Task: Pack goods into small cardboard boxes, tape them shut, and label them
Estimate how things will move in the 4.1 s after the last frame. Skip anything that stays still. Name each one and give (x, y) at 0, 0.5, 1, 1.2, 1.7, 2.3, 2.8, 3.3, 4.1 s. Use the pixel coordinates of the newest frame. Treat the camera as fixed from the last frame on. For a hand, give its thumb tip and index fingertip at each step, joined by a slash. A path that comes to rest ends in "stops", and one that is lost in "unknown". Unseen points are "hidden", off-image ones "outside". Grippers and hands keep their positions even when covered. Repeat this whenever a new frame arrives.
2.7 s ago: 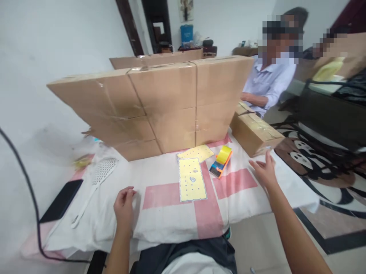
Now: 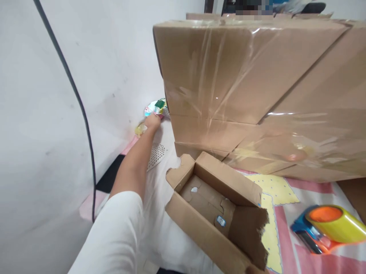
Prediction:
small cardboard box with torn flaps: hidden (213, 207) (215, 230) (218, 219) (220, 218) (219, 217) (220, 221) (224, 225) (231, 249)
pink pack of wet wipes: (153, 110) (121, 120) (215, 206) (210, 201) (216, 199) (215, 189) (217, 206) (214, 209) (214, 209)
left hand: (158, 115)/(157, 118) (78, 116)/(95, 134) (182, 189)/(172, 208) (194, 200)/(189, 214) (202, 202)/(203, 204) (194, 192)/(190, 197) (200, 198)/(207, 176) (197, 191)/(195, 173) (195, 243)/(196, 220)

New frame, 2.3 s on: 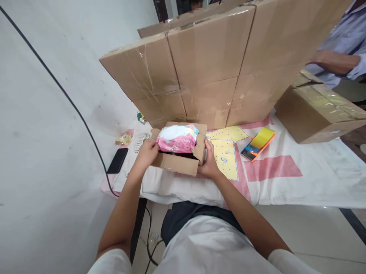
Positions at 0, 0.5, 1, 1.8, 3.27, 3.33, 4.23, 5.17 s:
pink pack of wet wipes: (177, 139) (183, 150) (182, 153) (182, 153) hidden hidden hidden hidden
orange and blue tape dispenser with yellow tape: (258, 144) (258, 144) (258, 144) (258, 144) hidden hidden (236, 143) (241, 145)
left hand: (161, 143)/(160, 146) (167, 145)/(171, 133) (162, 140)/(161, 133) (168, 168)/(163, 153) (187, 160)/(180, 145) (187, 160)/(181, 146) (232, 152)/(231, 155) (234, 165)/(230, 168)
right hand: (191, 166)/(205, 140) (190, 166)/(202, 141) (193, 166)/(195, 150) (202, 159)/(196, 143) unknown

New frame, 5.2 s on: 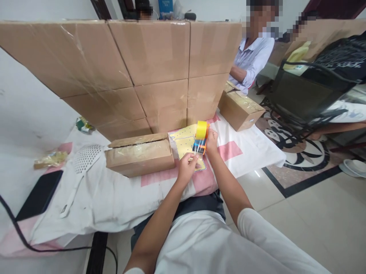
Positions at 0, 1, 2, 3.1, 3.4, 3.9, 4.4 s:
orange and blue tape dispenser with yellow tape: (201, 137) (207, 157) (220, 136) stops
strip of clear tape: (196, 153) (203, 174) (191, 156) (156, 129) (135, 140) (143, 148) (140, 142)
left hand: (198, 154)/(195, 159) (208, 176)/(205, 180) (188, 172)/(188, 164) (145, 161)/(133, 146) (147, 161)/(134, 146) (147, 160)/(124, 144) (147, 160)/(131, 146)
right hand: (209, 126)/(207, 136) (202, 154)/(204, 159) (193, 156)/(191, 152) (158, 123)/(157, 128) (133, 134)/(137, 135) (143, 143)/(143, 144) (135, 137)/(141, 136)

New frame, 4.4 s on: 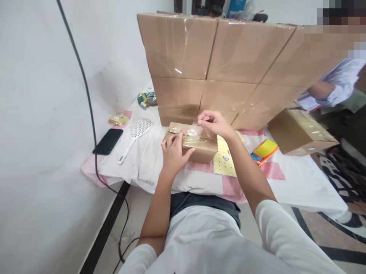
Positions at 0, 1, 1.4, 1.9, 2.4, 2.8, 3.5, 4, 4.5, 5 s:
small cardboard box with torn flaps: (192, 143) (192, 143) (191, 143) (196, 143) (201, 145) (203, 144) (207, 142) stops
strip of clear tape: (194, 130) (185, 132) (188, 132) hidden hidden hidden hidden hidden hidden hidden
left hand: (193, 148)/(184, 131) (194, 147)/(199, 144) (194, 151)/(198, 147) (178, 148)/(169, 135) (173, 147)/(172, 141) (173, 149)/(175, 145) (176, 151)/(177, 148) (176, 152)/(174, 160) (173, 152)/(171, 161) (172, 154)/(171, 160)
right hand: (196, 124)/(200, 125) (188, 134)/(194, 131) (194, 123)/(200, 128) (215, 147)/(214, 130) (222, 144)/(215, 131) (224, 144)/(217, 129) (233, 144)/(228, 132) (231, 145)/(228, 135) (227, 146)/(223, 136) (229, 146)/(226, 137)

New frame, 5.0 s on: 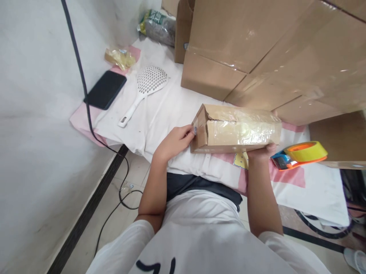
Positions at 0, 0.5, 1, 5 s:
small cardboard box with torn flaps: (236, 129) (237, 129) (239, 129) (328, 148)

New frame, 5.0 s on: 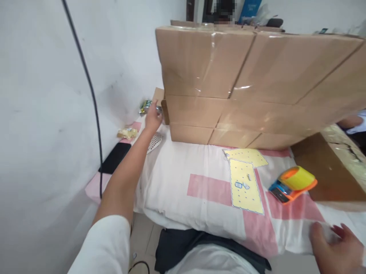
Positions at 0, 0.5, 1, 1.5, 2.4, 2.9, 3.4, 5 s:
small open cardboard box with blue sticker: hidden (148, 98) (138, 138) (183, 164) (236, 181) (254, 173) (266, 168) (254, 162)

